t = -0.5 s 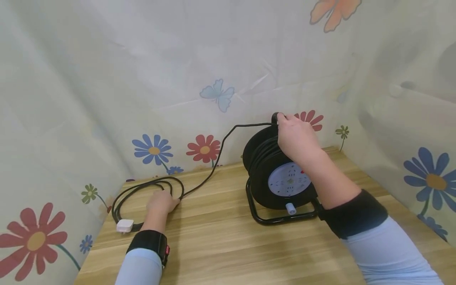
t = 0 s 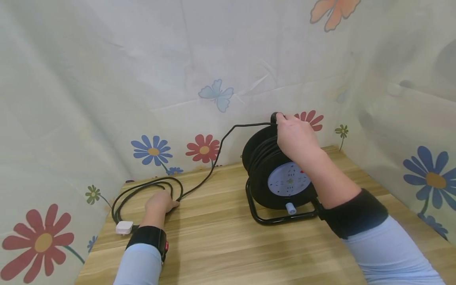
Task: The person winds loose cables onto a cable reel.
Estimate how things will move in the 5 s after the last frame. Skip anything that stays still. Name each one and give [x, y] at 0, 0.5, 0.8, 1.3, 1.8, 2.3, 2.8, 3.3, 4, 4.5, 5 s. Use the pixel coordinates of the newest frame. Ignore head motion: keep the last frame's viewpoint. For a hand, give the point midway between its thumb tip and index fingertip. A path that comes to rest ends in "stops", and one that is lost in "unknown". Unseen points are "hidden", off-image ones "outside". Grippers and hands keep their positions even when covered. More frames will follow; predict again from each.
black cable with white plug: [144, 203] [146, 208] [142, 214] [139, 226] [138, 229] [133, 232] [133, 232] [133, 232] [133, 232] [131, 232] [128, 230]
left hand: [179, 201] [171, 219] [162, 231] [146, 252] [153, 238] [197, 180] [214, 173] [219, 172] [218, 175] [218, 182] [204, 180]
right hand: [281, 123] [282, 125] [281, 122] [281, 122] [281, 121] [280, 122] [299, 153] [300, 190] [299, 203] [298, 208] [297, 209]

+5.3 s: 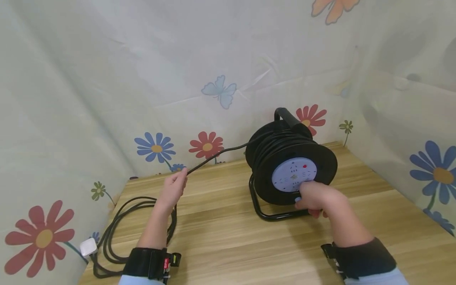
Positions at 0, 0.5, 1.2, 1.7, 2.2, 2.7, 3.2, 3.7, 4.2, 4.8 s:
black cable with white plug: [135, 231] [134, 231] [134, 232] [134, 232] [135, 230] [137, 230] [145, 234] [154, 231] [159, 230] [161, 222]
left hand: [190, 177] [187, 177] [192, 179] [195, 181] [206, 177] [215, 172] [227, 176] [245, 171] [253, 166] [258, 159]
right hand: [301, 206] [301, 205] [300, 208] [295, 208] [286, 209] [276, 208] [269, 207] [265, 196] [265, 184] [271, 171]

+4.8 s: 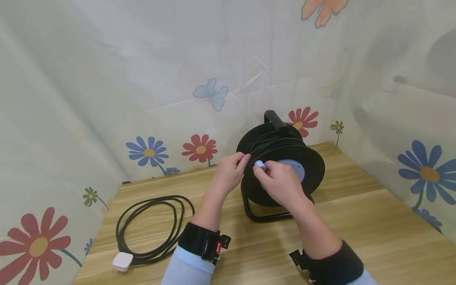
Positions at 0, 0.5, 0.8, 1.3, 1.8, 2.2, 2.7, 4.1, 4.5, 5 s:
left hand: [251, 161] [239, 166] [227, 171] [213, 176] [180, 188] [155, 190] [154, 191] [179, 190] [188, 190] [199, 187]
right hand: [264, 173] [261, 174] [262, 175] [263, 175] [262, 172] [261, 173] [261, 173] [280, 162] [290, 159] [301, 158]

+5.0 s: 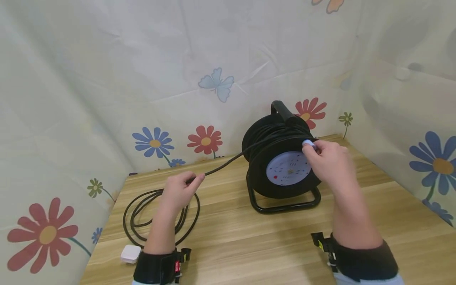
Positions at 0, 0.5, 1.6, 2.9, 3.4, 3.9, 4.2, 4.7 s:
black cable with white plug: [159, 218] [158, 216] [165, 219] [165, 218] [164, 215] [173, 216] [167, 217] [157, 214]
left hand: [206, 179] [220, 177] [244, 172] [254, 162] [233, 169] [201, 177] [177, 183] [157, 192]
right hand: [310, 151] [320, 152] [326, 178] [321, 187] stops

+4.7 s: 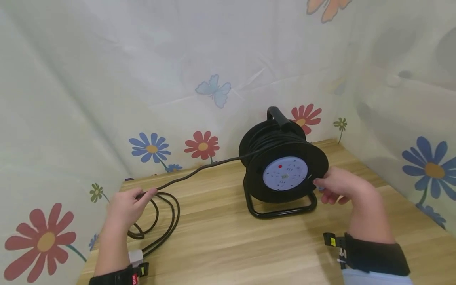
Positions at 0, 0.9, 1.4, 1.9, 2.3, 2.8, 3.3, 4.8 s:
black cable with white plug: [152, 218] [148, 223] [147, 224] [139, 222] [140, 221] [142, 220] [146, 219] [171, 220]
left hand: [154, 195] [166, 196] [176, 196] [185, 197] [193, 198] [202, 197] [209, 197] [240, 172]
right hand: [318, 188] [315, 192] [309, 196] [305, 198] [300, 199] [295, 204] [290, 205] [257, 201]

